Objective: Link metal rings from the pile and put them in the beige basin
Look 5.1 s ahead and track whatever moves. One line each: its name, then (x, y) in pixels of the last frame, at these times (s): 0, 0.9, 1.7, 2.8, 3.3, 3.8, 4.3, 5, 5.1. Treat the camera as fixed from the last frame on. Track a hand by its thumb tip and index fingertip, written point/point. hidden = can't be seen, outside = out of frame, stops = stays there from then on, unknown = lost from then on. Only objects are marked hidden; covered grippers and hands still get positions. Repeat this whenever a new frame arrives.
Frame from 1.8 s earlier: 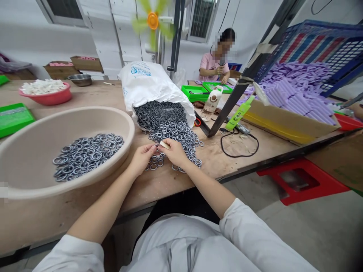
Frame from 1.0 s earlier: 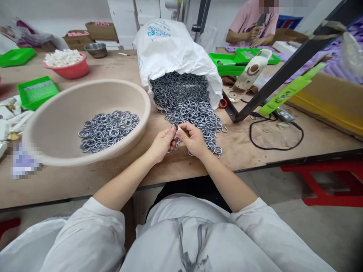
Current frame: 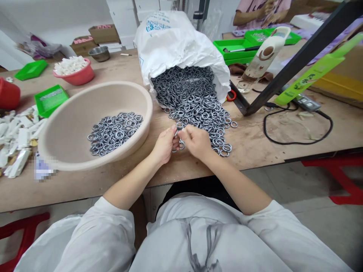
small white-handled knife: (181, 131) (185, 127) (177, 137) (186, 126) (183, 126) (181, 134) (195, 117) (187, 123) (186, 107)
bunch of grey metal rings: (176, 134) (174, 131) (172, 138) (175, 139) (175, 134) (175, 135) (173, 136) (169, 139) (168, 138)
left hand: (181, 124)/(177, 138) (178, 122)/(176, 134) (175, 122)/(173, 137) (181, 124)/(181, 135) (181, 124)/(176, 137) (180, 125)/(175, 137) (180, 126)/(176, 135) (177, 128)/(172, 130) (177, 128)/(173, 130)
right hand: (182, 127)/(189, 138) (175, 129)/(178, 128) (173, 139)/(178, 144) (178, 126)/(179, 128) (180, 129)/(179, 130) (178, 137)/(186, 143) (188, 119)/(192, 123) (184, 123)/(184, 117) (182, 113)/(180, 102)

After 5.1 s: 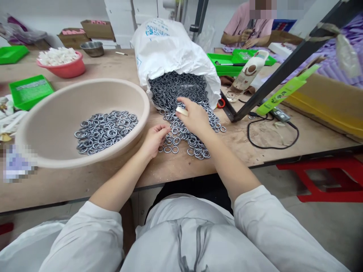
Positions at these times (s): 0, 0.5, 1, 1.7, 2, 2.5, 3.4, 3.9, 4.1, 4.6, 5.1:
small white-handled knife: (181, 110) (180, 123) (180, 127) (175, 132) (190, 116) (224, 125) (207, 162) (202, 166) (189, 175) (190, 175) (176, 149)
bunch of grey metal rings: (163, 138) (162, 136) (168, 138) (165, 138) (168, 142) (165, 139) (191, 169) (183, 179) (182, 180) (181, 182) (154, 175)
left hand: (173, 129)/(168, 131) (168, 125)/(166, 130) (177, 127)/(173, 134) (173, 128)/(168, 135) (177, 130)/(171, 137) (172, 128)/(166, 134) (197, 168)/(194, 171) (190, 166)/(186, 178) (188, 166)/(184, 178) (189, 177)/(183, 186) (160, 164)/(161, 164)
right hand: (177, 115)/(176, 105) (173, 125)/(174, 129) (172, 127)/(169, 128) (169, 133)/(179, 140) (187, 114)/(193, 129) (220, 129)/(221, 129) (200, 164)/(199, 167) (195, 171)/(194, 169) (189, 181)/(193, 181) (189, 172)/(194, 180) (177, 151)/(177, 152)

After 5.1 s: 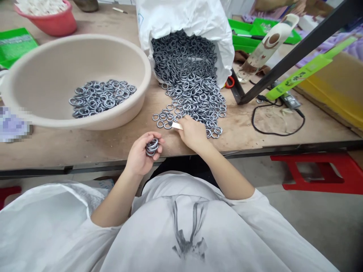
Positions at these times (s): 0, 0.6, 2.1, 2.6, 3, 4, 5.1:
small white-handled knife: (176, 125) (186, 133) (181, 133) (187, 144) (194, 137) (157, 123) (182, 149)
bunch of grey metal rings: (151, 147) (173, 150) (163, 148) (176, 149) (177, 153) (144, 147) (172, 153)
left hand: (159, 136)/(159, 136) (178, 138)/(175, 149) (167, 134)/(167, 139) (181, 139)/(179, 146) (181, 139)/(180, 155) (146, 132)/(148, 137) (180, 141)/(175, 150)
right hand: (177, 128)/(177, 129) (178, 138)/(178, 138) (172, 134)/(175, 138) (177, 149)/(177, 141) (188, 140)/(185, 145) (159, 126)/(160, 124) (178, 153)/(189, 158)

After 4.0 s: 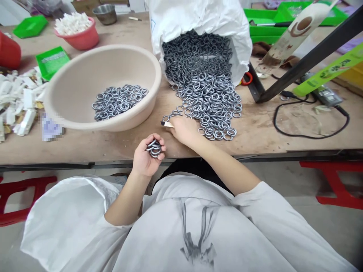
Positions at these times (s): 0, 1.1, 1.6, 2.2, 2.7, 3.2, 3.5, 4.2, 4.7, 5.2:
small white-handled knife: (167, 124) (190, 152) (198, 131) (206, 130) (205, 132) (199, 143) (199, 139) (204, 126) (191, 114) (187, 123)
bunch of grey metal rings: (154, 148) (180, 155) (184, 163) hidden hidden hidden hidden hidden hidden hidden
bunch of grey metal rings: hidden hidden hidden hidden (166, 120) (188, 146) (188, 144) (186, 150) (173, 143) (171, 146)
left hand: (155, 134)/(157, 139) (188, 143)/(183, 152) (190, 150)/(183, 163) (137, 93)/(127, 85) (165, 123)/(165, 124) (189, 140)/(190, 154) (192, 142)/(185, 152) (190, 146)/(184, 157) (175, 140)/(175, 140) (176, 140)/(178, 138)
right hand: (169, 127)/(170, 125) (186, 155)/(198, 161) (194, 135)/(204, 146) (201, 131)/(205, 142) (200, 133)/(203, 141) (190, 145)/(187, 145) (191, 145)/(187, 139) (200, 126)/(201, 136) (189, 118)/(189, 117) (192, 125)/(188, 120)

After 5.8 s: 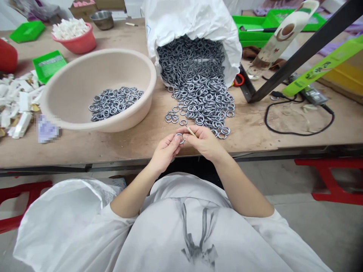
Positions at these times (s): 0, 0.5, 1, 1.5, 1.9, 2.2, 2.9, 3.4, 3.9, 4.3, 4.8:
small white-handled knife: (190, 131) (186, 136) (180, 143) (180, 144) (185, 123) (185, 122) (180, 142) (184, 119) (186, 116) (184, 135) (181, 145)
bunch of grey metal rings: (179, 140) (179, 142) (173, 141) (174, 142) (171, 149) (162, 147) (173, 145) (170, 150) (161, 147) (173, 151) (172, 147)
left hand: (182, 136)/(181, 144) (181, 137)/(184, 142) (176, 133)/(173, 147) (177, 134)/(172, 148) (177, 142)/(175, 153) (168, 135)/(171, 137) (178, 138)/(173, 146) (174, 143)/(172, 153) (165, 136)/(168, 139) (182, 140)/(178, 148) (178, 138)/(173, 146)
right hand: (181, 136)/(176, 134) (180, 138)/(176, 138) (176, 144)/(181, 150) (175, 147)/(185, 155) (182, 126)/(184, 123) (181, 125)/(180, 129) (177, 145)/(183, 152) (178, 122)/(181, 122) (178, 119)/(178, 125) (175, 139)/(175, 137) (177, 149)/(185, 154)

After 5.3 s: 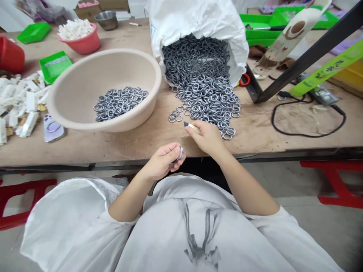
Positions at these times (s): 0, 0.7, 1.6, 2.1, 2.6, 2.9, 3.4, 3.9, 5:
small white-handled knife: (190, 125) (187, 131) (185, 139) (169, 118) (182, 123) (189, 136) (190, 139) (184, 149) (187, 128)
bunch of grey metal rings: (179, 154) (179, 143) (176, 147) (161, 151) (164, 151) (176, 152) (179, 154) (176, 153) (172, 152)
left hand: (183, 149)/(180, 159) (183, 137)/(181, 144) (181, 141)/(176, 153) (167, 141)/(169, 140) (174, 135)/(170, 141) (183, 135)/(181, 144) (185, 141)/(182, 152) (181, 140)/(177, 151) (178, 134)/(181, 143)
right hand: (185, 127)/(188, 129) (182, 135)/(186, 141) (183, 138)/(189, 147) (173, 119)/(172, 116) (179, 127)/(182, 130) (180, 138)/(182, 142) (185, 142)/(180, 140) (181, 153)/(187, 159) (179, 133)/(180, 139)

